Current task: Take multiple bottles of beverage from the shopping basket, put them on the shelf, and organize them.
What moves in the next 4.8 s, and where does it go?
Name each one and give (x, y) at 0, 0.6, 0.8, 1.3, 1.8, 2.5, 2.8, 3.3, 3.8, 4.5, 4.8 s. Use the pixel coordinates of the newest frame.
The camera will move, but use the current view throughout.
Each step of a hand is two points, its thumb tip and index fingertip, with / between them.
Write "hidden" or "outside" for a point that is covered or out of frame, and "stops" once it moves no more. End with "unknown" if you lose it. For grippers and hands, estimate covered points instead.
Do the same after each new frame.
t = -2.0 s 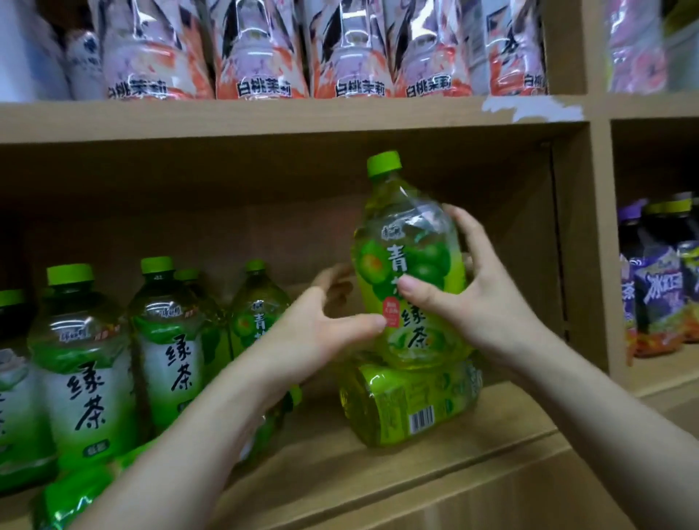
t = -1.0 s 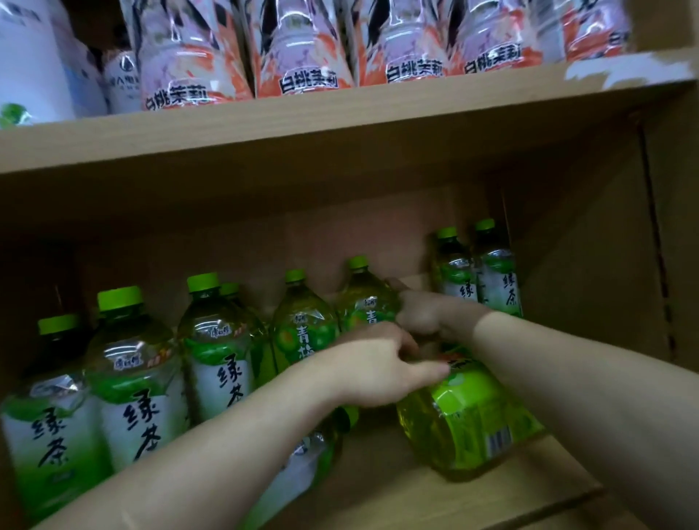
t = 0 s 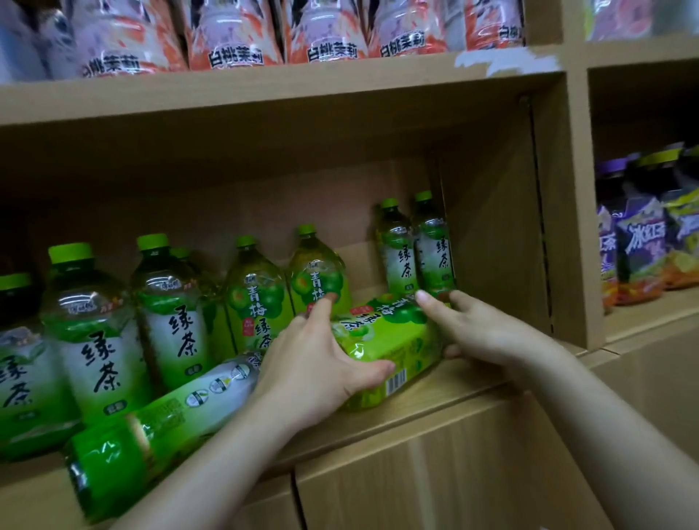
slim green tea bottle: (180, 421) (160, 404) (182, 417) (161, 402) (226, 340) (231, 342) (256, 338) (418, 303) (492, 277) (447, 255) (450, 255)
slim green tea bottle: (96, 355) (96, 355) (96, 355) (96, 355) (96, 355) (89, 363) (75, 386) (319, 311) (396, 295) (411, 270) (418, 266)
large green plum tea bottle: (388, 348) (354, 304) (342, 304) (315, 304) (321, 297) stops
left hand: (400, 363)/(338, 281) (286, 344)/(300, 310) (263, 388)/(270, 325) (245, 373)/(231, 278) (287, 315)/(233, 256) (136, 344)/(82, 326) (124, 351)/(83, 338) (345, 304)/(327, 264) (439, 330)/(388, 292) (434, 303)/(403, 283) (441, 296)/(402, 276)
right hand: (410, 292)/(441, 292) (345, 306)/(349, 235) (327, 333)/(345, 234) (303, 332)/(325, 245) (221, 340)/(270, 249) (224, 371)/(249, 319) (232, 364)/(267, 319) (392, 324)/(408, 288) (464, 300)/(486, 266) (443, 283)/(464, 261) (451, 281)/(465, 267)

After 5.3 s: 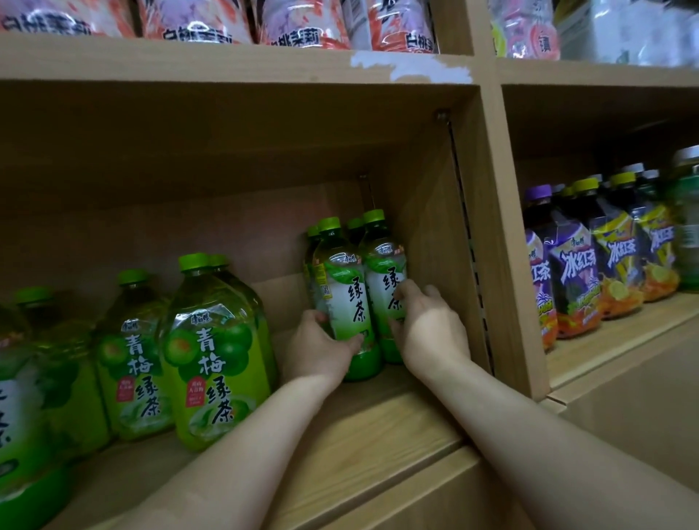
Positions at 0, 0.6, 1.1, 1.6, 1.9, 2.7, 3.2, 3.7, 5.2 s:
slim green tea bottle: (16, 426) (16, 426) outside (57, 399) (154, 370) (423, 296) (410, 291) (411, 289) (413, 279)
large green plum tea bottle: (213, 355) (213, 355) (213, 355) (213, 355) (213, 355) (213, 355) (213, 355) (213, 355) (230, 347)
left hand: (367, 333)/(333, 318) (341, 282)/(311, 247) outside (47, 412)/outside (103, 387)/(95, 347) (425, 342)/(409, 313) (365, 323)/(336, 301) (356, 326)/(328, 300) (242, 366)/(205, 335)
right hand: (399, 315)/(397, 289) (389, 334)/(395, 296) (133, 389)/(118, 374) outside/(50, 382) (61, 501)/(125, 366) (411, 351)/(450, 290) (404, 337)/(433, 300) (406, 328)/(429, 304) (255, 378)/(280, 324)

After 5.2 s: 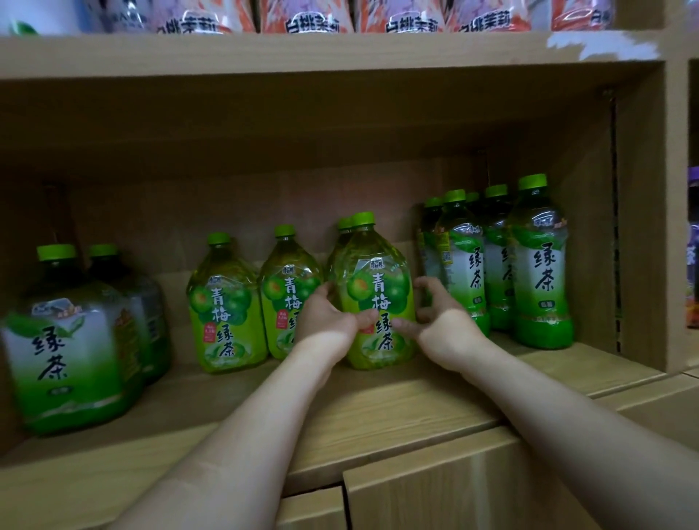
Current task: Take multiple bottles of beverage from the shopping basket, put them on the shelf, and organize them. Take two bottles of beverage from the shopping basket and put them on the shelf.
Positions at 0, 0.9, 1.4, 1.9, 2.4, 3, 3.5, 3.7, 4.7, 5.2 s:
large green plum tea bottle: (375, 295) (437, 308) (437, 308) (437, 308) (437, 308) (437, 308) (437, 308) (437, 308) (437, 308) hidden
left hand: (382, 312)/(342, 285) outside unknown
right hand: (388, 324)/(406, 283) outside unknown

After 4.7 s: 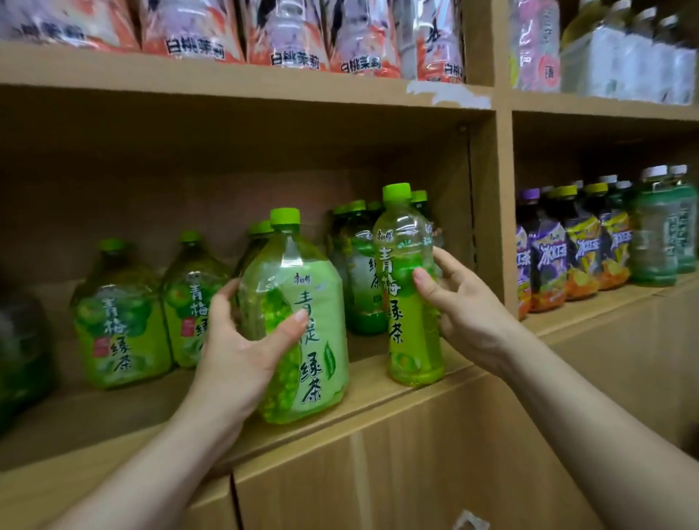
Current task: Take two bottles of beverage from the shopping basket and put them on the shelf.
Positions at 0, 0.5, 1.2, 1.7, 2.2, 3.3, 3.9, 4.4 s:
large green plum tea bottle: (253, 257) hidden hidden hidden hidden (259, 297) (268, 299) (291, 316)
large pale-label grape tea bottle: (293, 322) (295, 322) (295, 322) (295, 322) (291, 319) (170, 324) (197, 314) (221, 332)
slim green plum tea bottle: (407, 286) (408, 278) (393, 266) (386, 264) stops
left hand: (311, 314)/(251, 269) (428, 331)/(424, 258) (422, 303)/(376, 240) (417, 313)/(376, 240) (311, 356)/(242, 271) (220, 337)/(140, 245) (229, 330)/(175, 250) (422, 367)/(436, 361)
right hand: (411, 277)/(408, 248) (406, 323)/(410, 289) (420, 301)/(419, 266) (433, 302)/(428, 263) (283, 392)/(342, 262) (250, 328)/(285, 243) (262, 335)/(281, 247) (420, 383)/(407, 384)

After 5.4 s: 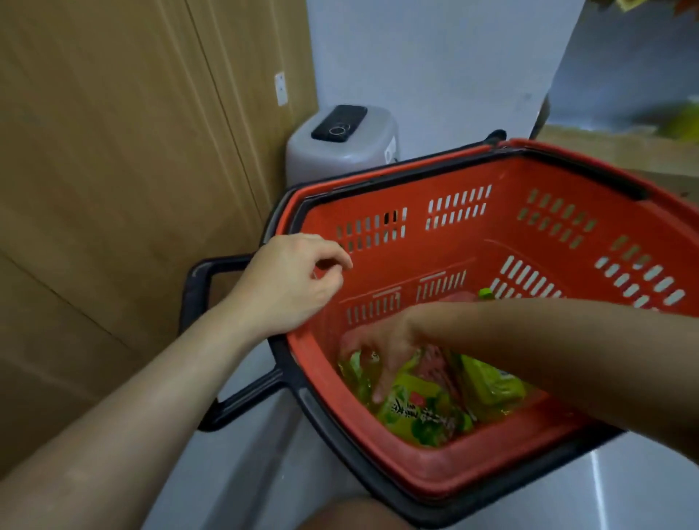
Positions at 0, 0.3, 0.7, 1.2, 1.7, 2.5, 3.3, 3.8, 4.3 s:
large green plum tea bottle: (413, 404) (424, 408) (412, 400) (402, 250) (372, 236) (346, 225) hidden hidden hidden
large green plum tea bottle: (358, 366) (358, 366) (358, 366) (358, 366) (383, 357) (421, 265) hidden hidden hidden
left hand: (340, 266)/(353, 265) (340, 268)/(356, 269) (345, 272)/(362, 269) (420, 264)/(395, 161) (394, 251)/(359, 158) (377, 230)/(324, 148) unknown
right hand: (374, 408)/(345, 361) (403, 422)/(358, 381) (402, 396)/(370, 342) (424, 258)/(394, 196) (391, 354)/(380, 294) (453, 290)/(419, 206) unknown

